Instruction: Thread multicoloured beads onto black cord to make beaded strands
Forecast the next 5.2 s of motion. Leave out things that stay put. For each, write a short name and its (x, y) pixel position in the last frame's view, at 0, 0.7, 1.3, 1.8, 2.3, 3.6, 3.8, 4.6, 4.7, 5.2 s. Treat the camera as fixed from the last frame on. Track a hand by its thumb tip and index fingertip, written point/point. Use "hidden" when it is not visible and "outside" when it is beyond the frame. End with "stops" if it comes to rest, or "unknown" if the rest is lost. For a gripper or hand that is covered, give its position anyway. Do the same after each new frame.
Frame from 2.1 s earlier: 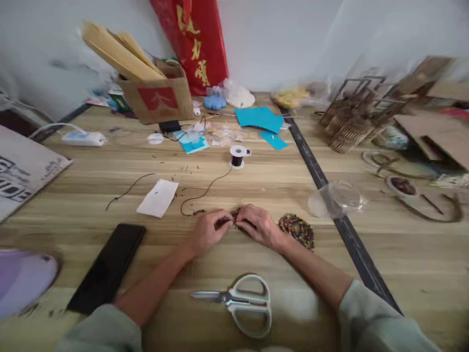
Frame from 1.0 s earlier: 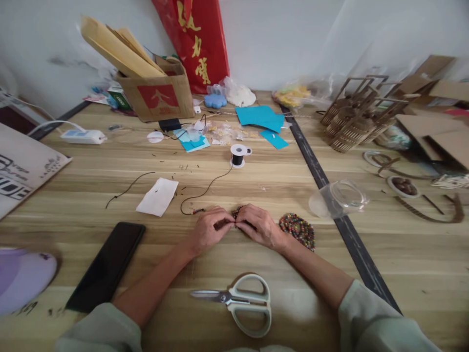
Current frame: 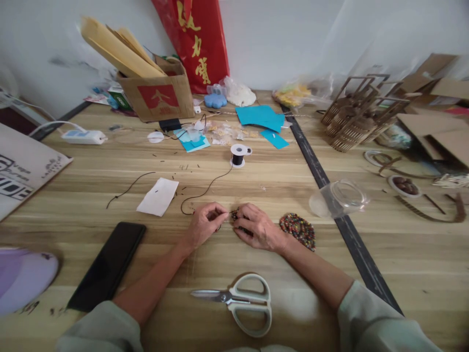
right hand: (235, 230)/(234, 230) (235, 228)/(234, 229) (239, 223)/(236, 223) stops

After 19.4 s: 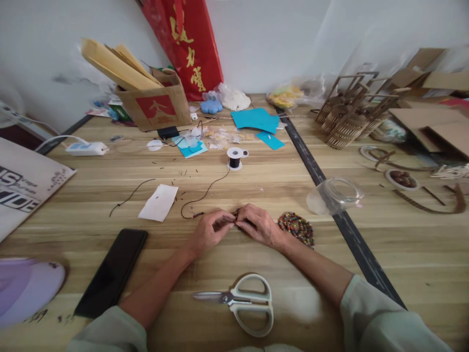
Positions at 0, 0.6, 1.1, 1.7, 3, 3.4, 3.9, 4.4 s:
right hand: (238, 225)/(238, 226) (235, 230)/(237, 228) (236, 228)/(235, 228) (238, 225)/(235, 225) (235, 230)/(231, 229) (235, 231)/(231, 231) (235, 231)/(230, 232) (237, 226)/(234, 227)

